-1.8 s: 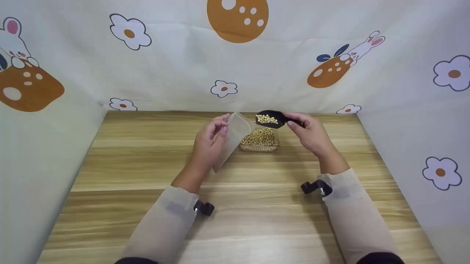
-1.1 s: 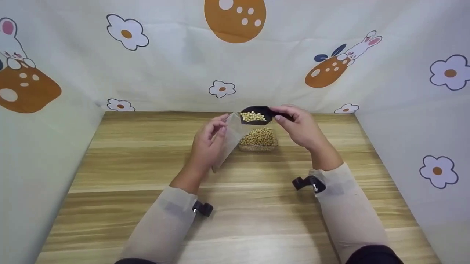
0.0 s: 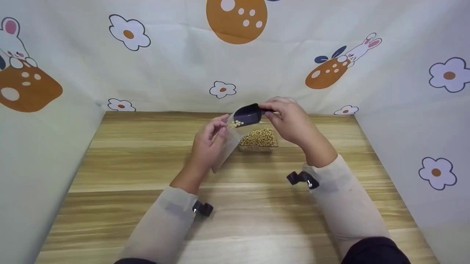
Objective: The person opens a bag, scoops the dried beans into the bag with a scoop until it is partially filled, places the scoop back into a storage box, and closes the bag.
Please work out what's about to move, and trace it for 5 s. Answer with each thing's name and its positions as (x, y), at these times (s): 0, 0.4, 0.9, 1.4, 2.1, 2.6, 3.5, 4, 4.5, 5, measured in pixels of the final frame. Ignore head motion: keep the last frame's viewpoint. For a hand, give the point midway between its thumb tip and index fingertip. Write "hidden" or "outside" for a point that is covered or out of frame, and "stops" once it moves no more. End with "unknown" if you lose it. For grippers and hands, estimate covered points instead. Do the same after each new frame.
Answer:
black plastic scoop: (250, 114) (254, 115) (269, 115) (271, 122) (266, 130) (263, 131) (259, 133) (260, 132) (263, 129) (267, 122)
right hand: (258, 112) (264, 113) (280, 115) (281, 121) (273, 128) (269, 129) (262, 133) (266, 131) (272, 130) (277, 124)

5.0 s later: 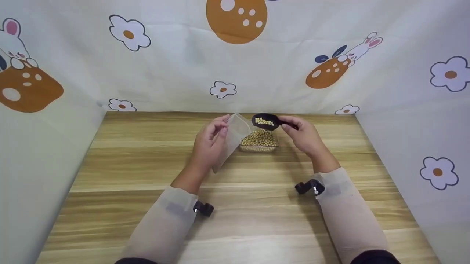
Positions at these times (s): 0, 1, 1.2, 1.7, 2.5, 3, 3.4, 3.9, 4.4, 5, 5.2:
black plastic scoop: (267, 122) (255, 119) (255, 119) (256, 118) (273, 122) (276, 134) (270, 137) (266, 138) (260, 138) (262, 137) (265, 136)
right hand: (278, 124) (267, 118) (266, 117) (267, 116) (285, 121) (285, 131) (277, 136) (273, 138) (264, 140) (268, 138) (271, 136)

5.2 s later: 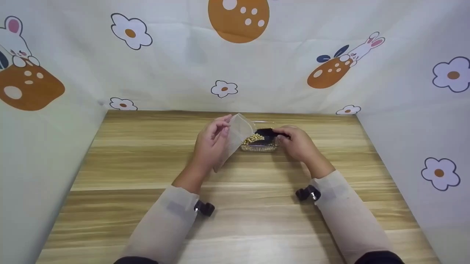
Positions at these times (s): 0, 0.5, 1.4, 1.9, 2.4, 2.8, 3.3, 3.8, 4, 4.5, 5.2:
black plastic scoop: (266, 136) (269, 130) (265, 117) (256, 118) (253, 118) (253, 118) (272, 110) (269, 120) (269, 122) (267, 130) (262, 132)
right hand: (272, 135) (278, 131) (278, 119) (268, 118) (263, 117) (264, 116) (284, 110) (279, 118) (277, 121) (273, 127) (265, 131)

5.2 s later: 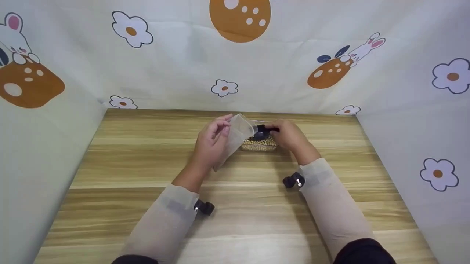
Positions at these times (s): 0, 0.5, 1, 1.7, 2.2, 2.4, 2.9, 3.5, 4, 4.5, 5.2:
black plastic scoop: (261, 132) (260, 133) (264, 130) (270, 124) (270, 116) (268, 115) (260, 121) (259, 120) (262, 117) (276, 117) (270, 135)
right hand: (265, 131) (263, 131) (273, 129) (280, 126) (282, 118) (280, 117) (271, 121) (271, 119) (274, 118) (289, 118) (278, 133)

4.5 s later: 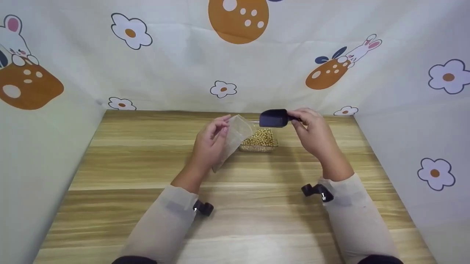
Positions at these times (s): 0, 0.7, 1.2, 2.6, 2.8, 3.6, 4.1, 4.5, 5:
black plastic scoop: (275, 118) (269, 136) (265, 138) (263, 134) (264, 131) (268, 117) (262, 116) (253, 118) (253, 118)
right hand: (287, 119) (277, 134) (272, 137) (271, 134) (273, 132) (280, 119) (274, 116) (266, 117) (265, 117)

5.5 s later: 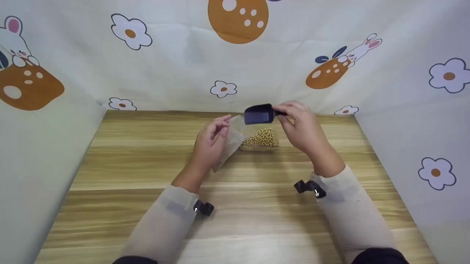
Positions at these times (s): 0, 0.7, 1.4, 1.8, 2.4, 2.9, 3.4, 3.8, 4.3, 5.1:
black plastic scoop: (260, 114) (268, 124) (265, 132) (262, 133) (258, 134) (262, 131) (267, 127) (270, 119) (265, 115) (254, 119)
right hand: (273, 113) (277, 123) (273, 130) (270, 131) (262, 133) (269, 131) (276, 129) (281, 122) (278, 117) (265, 117)

